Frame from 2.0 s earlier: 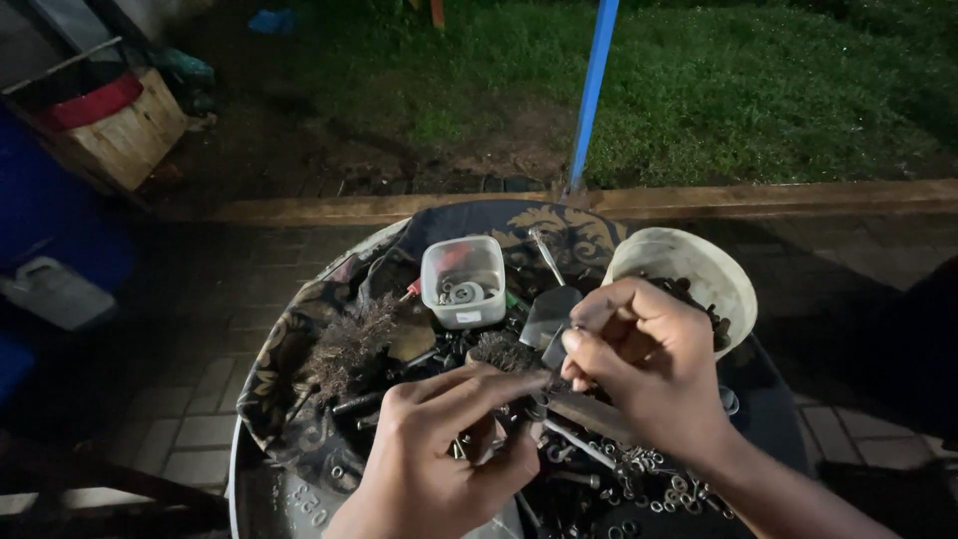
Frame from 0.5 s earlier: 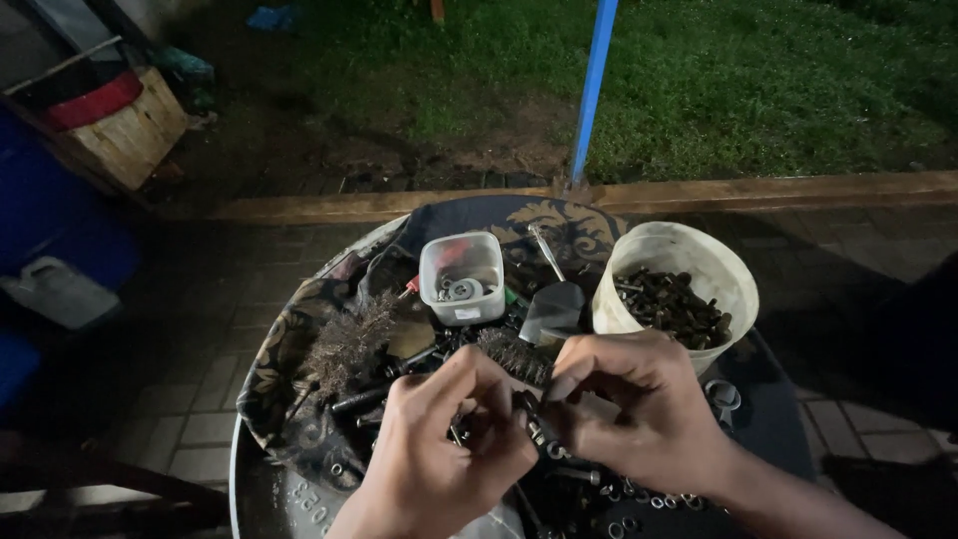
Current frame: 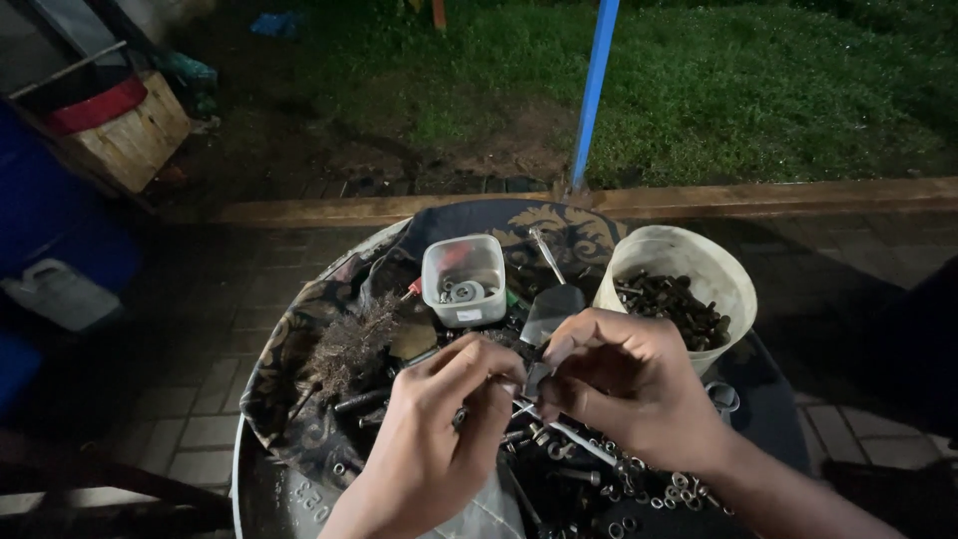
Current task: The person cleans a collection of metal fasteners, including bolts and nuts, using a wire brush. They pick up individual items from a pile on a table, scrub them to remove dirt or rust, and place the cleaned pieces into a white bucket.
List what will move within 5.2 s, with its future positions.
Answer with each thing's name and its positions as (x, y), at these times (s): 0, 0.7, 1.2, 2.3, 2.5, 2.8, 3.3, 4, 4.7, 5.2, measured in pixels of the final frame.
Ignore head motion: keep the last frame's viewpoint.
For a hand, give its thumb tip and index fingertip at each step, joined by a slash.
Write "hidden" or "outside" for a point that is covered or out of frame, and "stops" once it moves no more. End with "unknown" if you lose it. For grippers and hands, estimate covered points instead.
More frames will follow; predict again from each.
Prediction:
small dark bolt: (518, 392) (526, 383) (523, 381) (536, 403) (535, 407) (537, 418) (537, 412) (538, 414) (542, 416) (544, 394)
small thin scraper blade: (534, 379) hidden hidden hidden hidden hidden (554, 393) (556, 391) (562, 390) (563, 377)
left hand: (505, 381)/(519, 387) (514, 412)/(549, 402) (523, 408)/(534, 393) (523, 407)/(532, 396) (518, 415)/(531, 404) (537, 426)/(538, 428) (533, 437)/(526, 406) (550, 432)/(545, 401) (544, 427)/(554, 398) (535, 404)/(547, 383)
right hand: (546, 389)/(547, 375) (555, 443)/(549, 395) (535, 426)/(541, 400) (533, 423)/(556, 413) (537, 425)/(545, 421) (556, 434)/(577, 426) (552, 404)/(567, 412) (565, 413)/(565, 400) (572, 416)/(567, 402) (577, 408)/(567, 400)

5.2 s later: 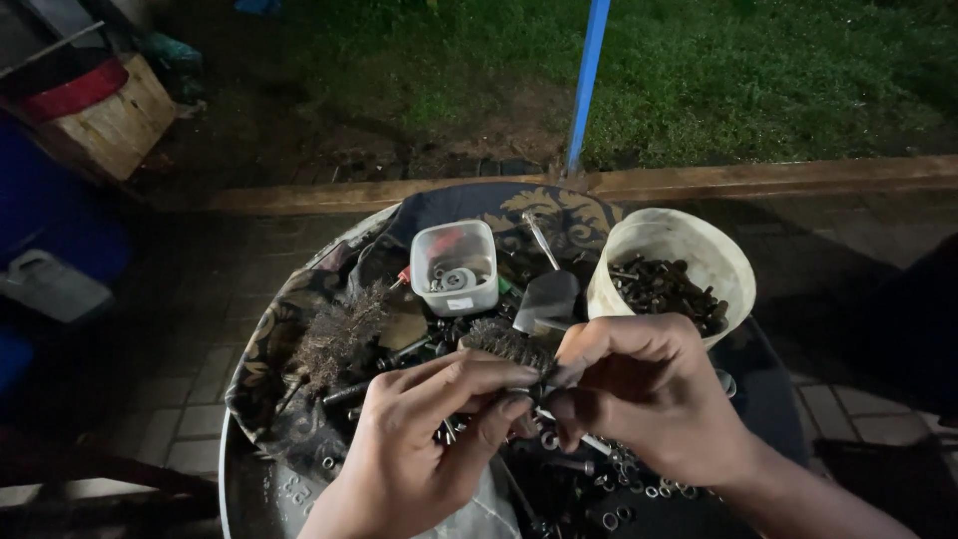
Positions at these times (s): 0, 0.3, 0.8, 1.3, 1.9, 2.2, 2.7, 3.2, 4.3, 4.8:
right hand: (565, 406)/(556, 397) (554, 398)/(562, 391) (564, 390)/(579, 379) (552, 410)/(579, 395) (553, 412)/(586, 402) (553, 417)/(586, 401) (547, 421)/(583, 426) (548, 420)/(589, 414) (560, 405)/(581, 400) (542, 421)/(581, 413)

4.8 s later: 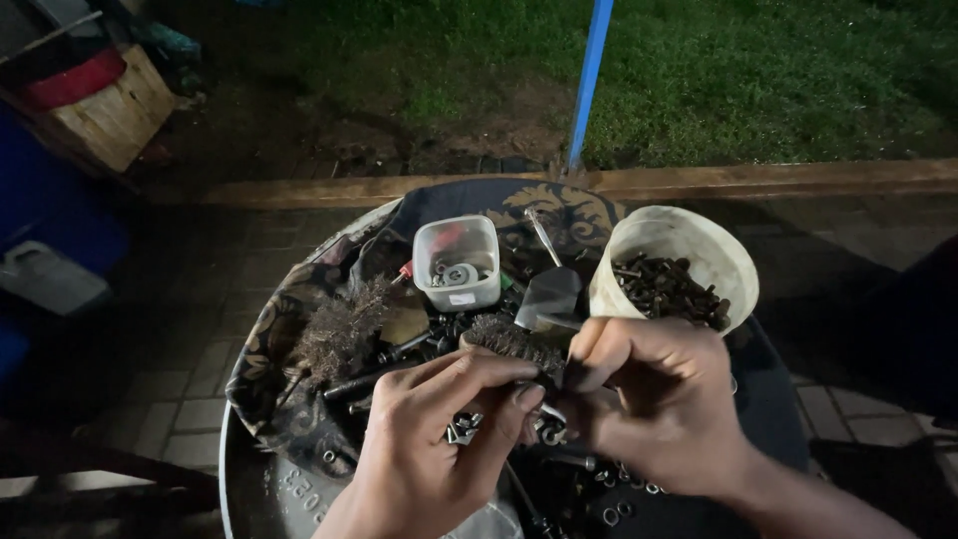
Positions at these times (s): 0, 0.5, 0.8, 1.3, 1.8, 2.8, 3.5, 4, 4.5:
left hand: (531, 392)/(541, 376) (539, 393)/(543, 372) (537, 394)/(541, 378) (535, 397)/(544, 384) (534, 396)/(539, 380) (532, 392)/(525, 380) (534, 389)/(522, 385) (539, 388)/(525, 387) (547, 405)/(541, 398)
right hand: (547, 414)/(586, 406) (551, 428)/(589, 414) (555, 420)/(595, 394) (559, 412)/(629, 395) (555, 397)/(635, 397) (561, 406)/(580, 400) (549, 399)/(573, 399) (549, 404)/(577, 407) (566, 380)/(592, 381)

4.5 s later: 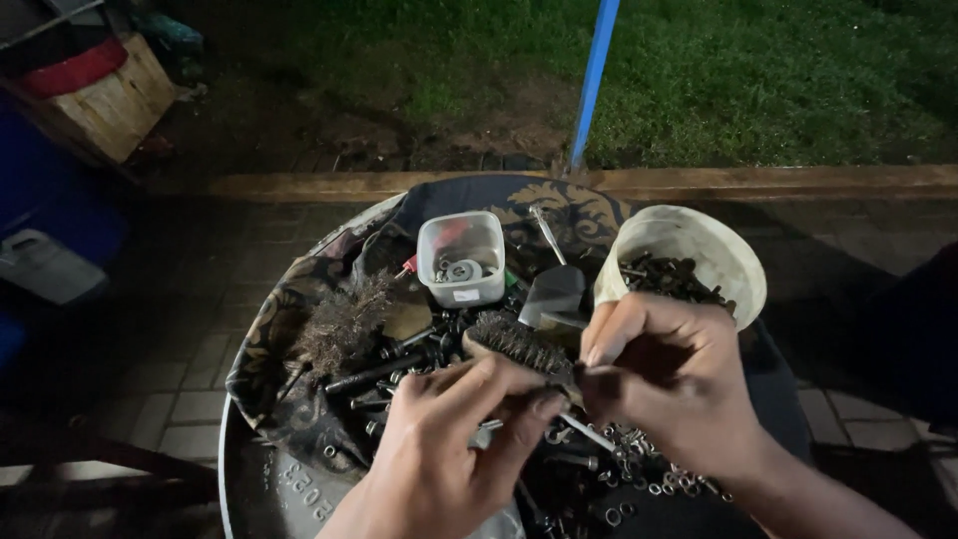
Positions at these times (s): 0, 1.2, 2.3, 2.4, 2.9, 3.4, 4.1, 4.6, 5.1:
small dark bolt: (552, 389) (551, 386) (519, 347) (508, 337) hidden hidden hidden hidden hidden
small thin scraper blade: (582, 370) (576, 375) (564, 282) (563, 276) (567, 286) (581, 277) hidden hidden hidden
left hand: (557, 404)/(550, 397) (544, 392)/(533, 400) (520, 358)/(516, 343) (507, 348)/(508, 329) (490, 404)/(497, 363) (596, 459)/(607, 416) (603, 444)/(604, 407) (622, 391)/(658, 329) (615, 422)/(651, 384)
right hand: (575, 379)/(602, 380) (559, 406)/(609, 408) (569, 293)/(564, 272) (568, 288)/(558, 268) (566, 293)/(566, 296) (578, 281)/(584, 286) (670, 250)/(661, 256) (666, 284)/(661, 287) (700, 269)/(677, 256)

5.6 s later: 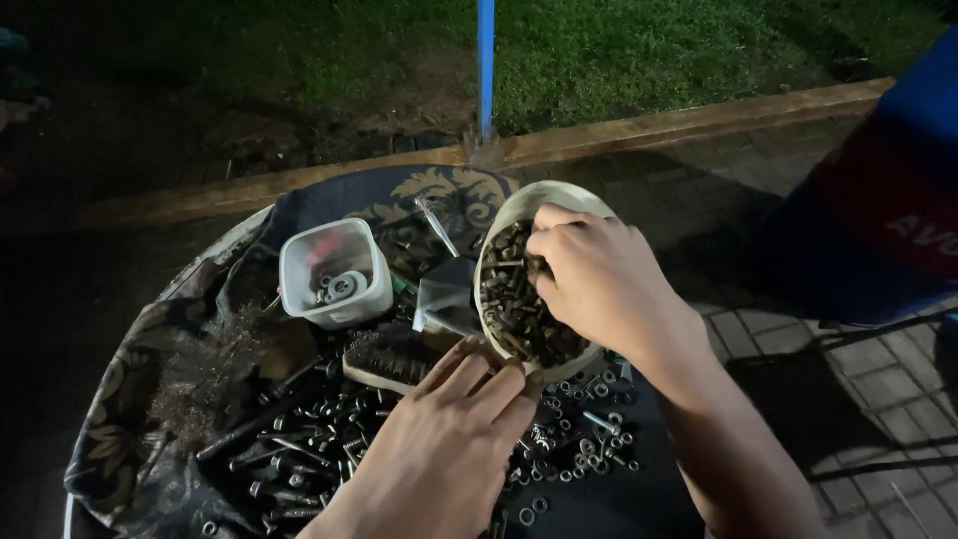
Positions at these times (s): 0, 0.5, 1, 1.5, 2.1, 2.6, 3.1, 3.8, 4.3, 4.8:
white plastic bucket of bolts: (546, 280) (551, 273) (556, 258) stops
small silver bolt: hidden hidden (493, 321) (453, 326) (384, 421) (428, 447) (419, 411) (405, 407) (411, 390) (406, 421)
small thin scraper blade: hidden hidden hidden hidden (433, 337) (440, 390) (461, 387) (435, 388) (444, 369) (444, 379)
left hand: (524, 434)/(526, 410) (511, 441)/(533, 388) (516, 416)/(533, 338) (431, 366)/(411, 332) (395, 446)/(413, 415) (432, 467)/(448, 447) (427, 430)/(429, 442) (397, 424)/(414, 422) (391, 408)/(407, 387) (395, 429)/(402, 423)
right hand: (540, 275)/(555, 276) (485, 300)/(502, 312) (498, 296)/(482, 310) (450, 286)/(473, 334) (450, 345)/(442, 339) (454, 407)/(459, 384) (485, 407)/(479, 391) (420, 425)/(443, 405) (458, 373)/(450, 351) (463, 393)/(471, 367)

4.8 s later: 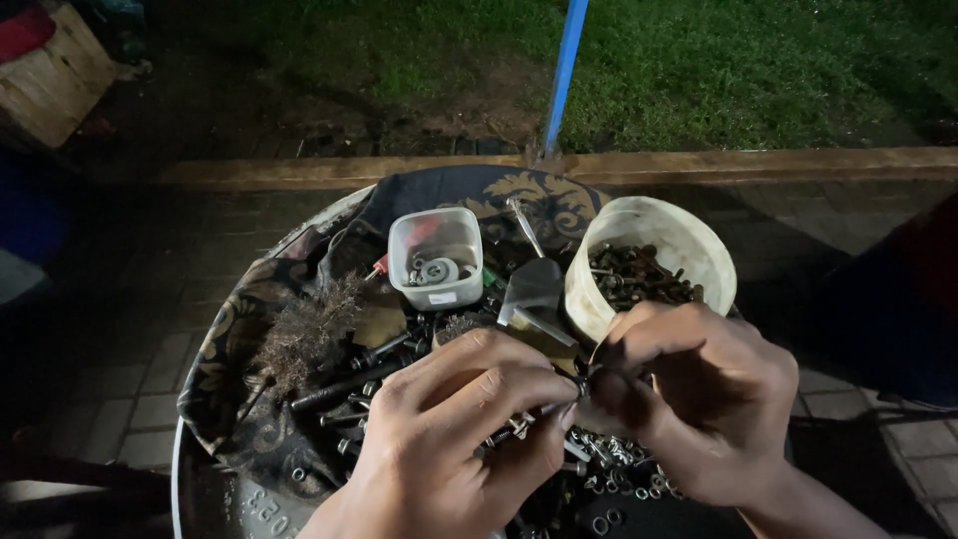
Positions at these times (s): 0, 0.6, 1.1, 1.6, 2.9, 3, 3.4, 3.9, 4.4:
small silver bolt: (573, 392) (572, 400) (520, 337) (516, 326) (459, 435) (431, 483) (423, 516) (412, 529) (409, 518)
white toothbrush: (564, 443) (564, 443) (564, 443) (564, 443) (564, 443) (530, 428) (521, 416) (497, 433) (512, 502)
left hand: (560, 399)/(570, 394) (567, 395)/(563, 395) (508, 332)/(529, 319) (510, 351)/(515, 289) (454, 450)/(460, 433) (432, 500)/(434, 475) (426, 524)/(428, 514) outside/(419, 521) (415, 535)/(405, 527)
right hand: (610, 379)/(622, 355) (579, 400)/(612, 319) (524, 352)/(531, 337) (510, 333)/(510, 339) (530, 427)/(580, 436) (542, 451)/(587, 451) (560, 425)/(573, 437) (513, 426)/(522, 433) (472, 491)/(496, 482)

